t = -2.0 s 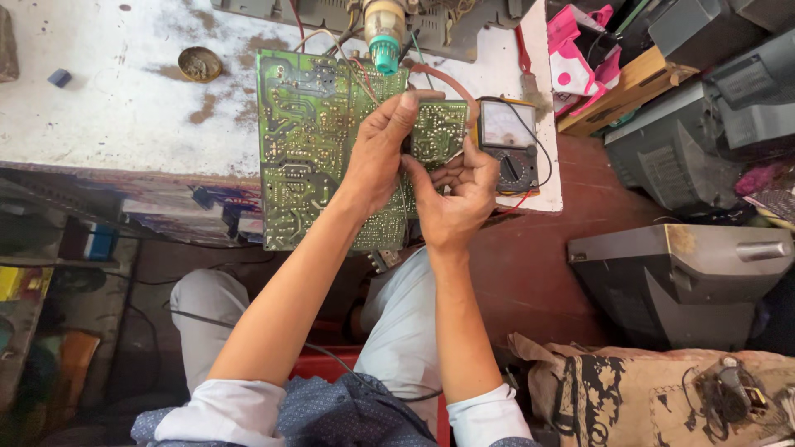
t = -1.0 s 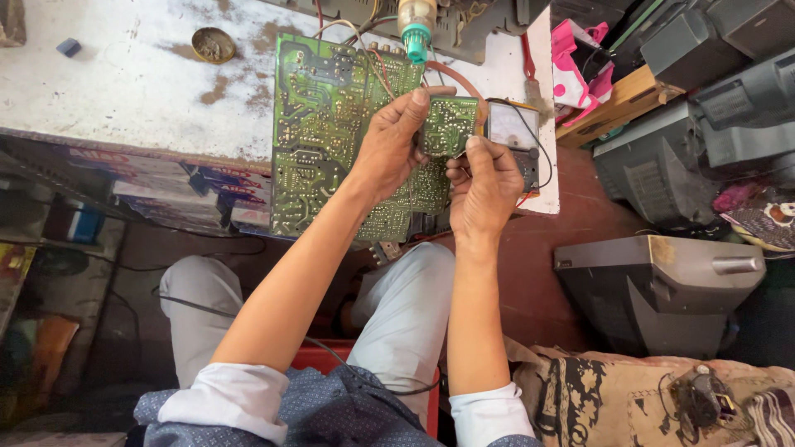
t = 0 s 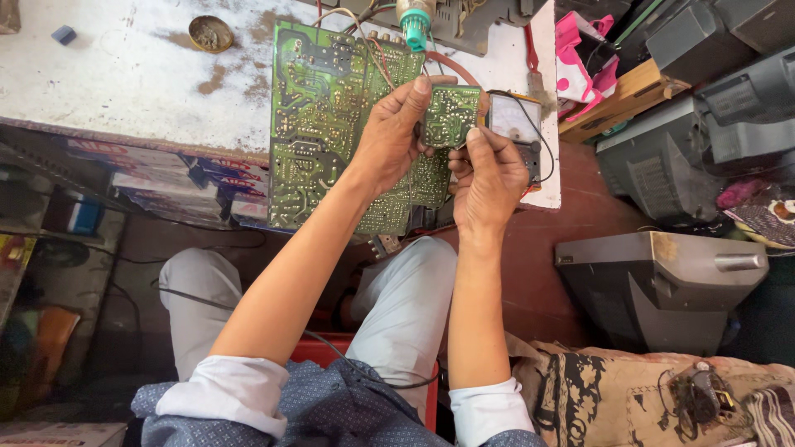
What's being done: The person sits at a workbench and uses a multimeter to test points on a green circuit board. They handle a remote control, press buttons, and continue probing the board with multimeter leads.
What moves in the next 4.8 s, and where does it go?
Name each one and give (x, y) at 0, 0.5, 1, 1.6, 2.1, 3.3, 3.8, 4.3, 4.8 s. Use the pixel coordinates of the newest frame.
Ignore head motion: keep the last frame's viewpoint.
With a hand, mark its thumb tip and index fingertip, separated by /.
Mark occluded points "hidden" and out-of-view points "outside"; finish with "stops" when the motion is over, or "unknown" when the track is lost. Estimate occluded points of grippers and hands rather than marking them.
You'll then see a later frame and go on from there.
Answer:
left hand: (423, 80)/(454, 85) (416, 77)/(449, 82) (423, 76)/(455, 80) (426, 85)/(455, 86) (425, 89)/(457, 87) (435, 165)/(428, 91) (435, 158)/(426, 85) (436, 155)/(428, 89) (436, 161)/(430, 92)
right hand: (477, 134)/(477, 129) (467, 139)/(474, 126) (464, 141)/(476, 126) (462, 146)/(480, 127) stops

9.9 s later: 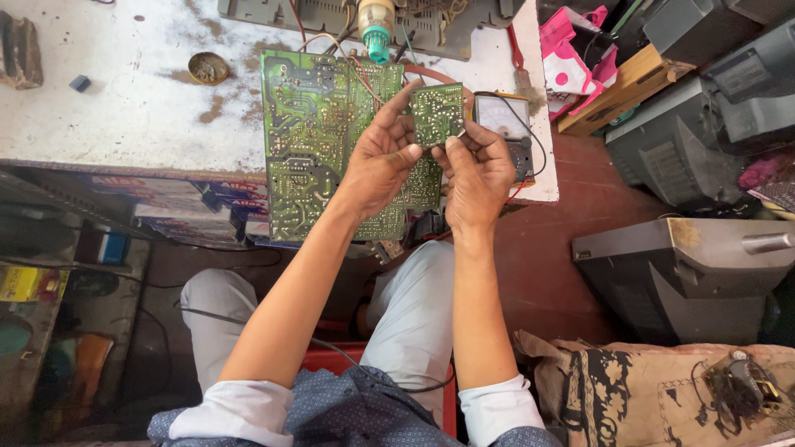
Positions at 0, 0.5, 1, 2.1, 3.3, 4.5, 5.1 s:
small green circuit board: (437, 114) (434, 114) (435, 116) (397, 124) (372, 134) (381, 132) (416, 114)
left hand: (424, 156)/(416, 83) (421, 159)/(411, 79) (420, 159)/(412, 83) (392, 169)/(385, 85) (381, 151)/(357, 92) (370, 138)/(360, 78) (364, 158)/(342, 49)
right hand: (453, 140)/(462, 125) (451, 141)/(462, 125) (452, 141)/(462, 126) (420, 153)/(433, 132) (424, 144)/(417, 138) (431, 156)/(463, 117) (366, 142)/(508, 72)

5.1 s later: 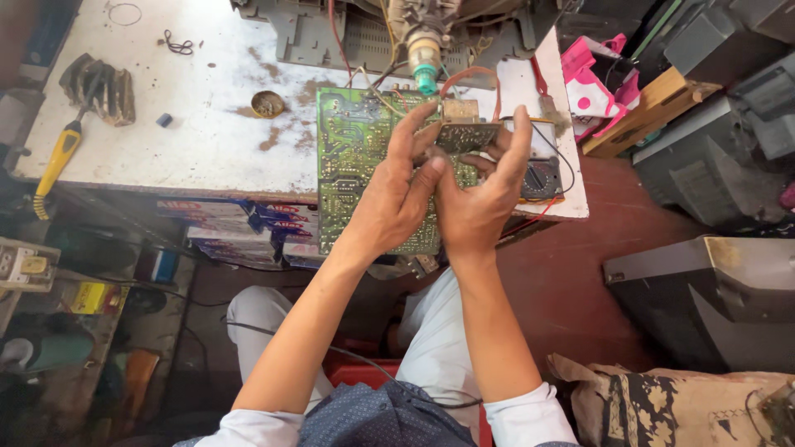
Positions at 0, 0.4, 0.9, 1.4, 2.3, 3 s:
small green circuit board: (467, 135) (485, 132) (539, 129) (577, 70) (470, 129) (479, 131)
large green circuit board: (385, 171) (385, 171) (396, 180) (398, 182) (369, 177) (369, 177)
left hand: (438, 160)/(429, 101) (371, 134)/(364, 100) (353, 157)/(329, 128) (363, 165)/(337, 133) (405, 63)/(422, 41) (430, 73)/(457, 42)
right hand: (435, 152)/(520, 111) (449, 147)/(515, 113) (513, 149)/(556, 107) (563, 81)/(586, 51) (424, 147)/(498, 103) (430, 144)/(512, 108)

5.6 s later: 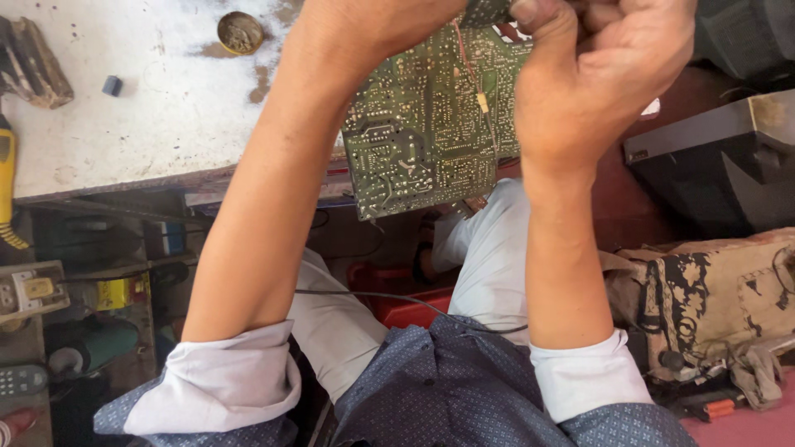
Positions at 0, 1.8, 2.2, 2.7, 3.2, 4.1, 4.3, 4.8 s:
small green circuit board: (487, 12) outside stops
black power cable: (404, 298) (404, 298) (415, 304) (411, 300) (413, 287) (423, 323) stops
right hand: outside (595, 113)/(597, 108) (455, 259)/(451, 255) (425, 289)/(423, 284) (433, 298)/(433, 297) (518, 197)/(514, 185) (498, 105)/(500, 80) (482, 144)/(493, 125)

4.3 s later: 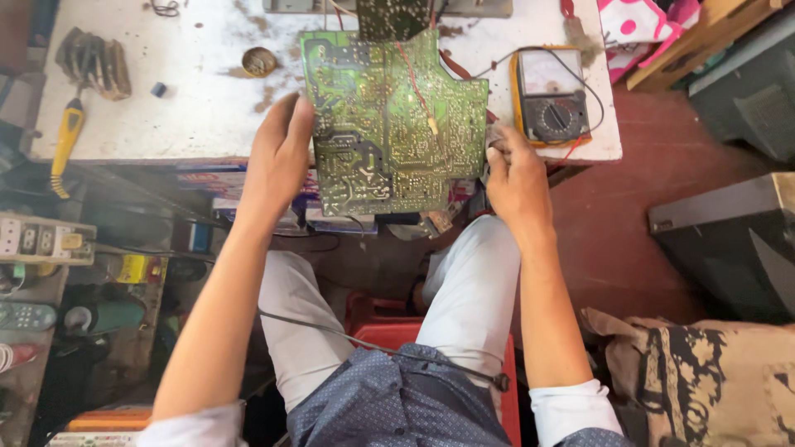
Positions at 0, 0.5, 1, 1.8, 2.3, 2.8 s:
large green circuit board: (393, 123) (387, 136) (317, 178) (357, 195) (358, 208) (342, 212)
left hand: (304, 107)/(303, 97) (247, 32)/(300, 75) (226, 85)/(279, 107) (308, 89)/(349, 83) (284, 112)/(322, 106) (286, 119)/(322, 113)
right hand: (493, 151)/(497, 130) (470, 184)/(481, 167) (402, 256)/(389, 227) (343, 310)/(327, 288) (330, 355)/(315, 338) (329, 276)/(333, 249)

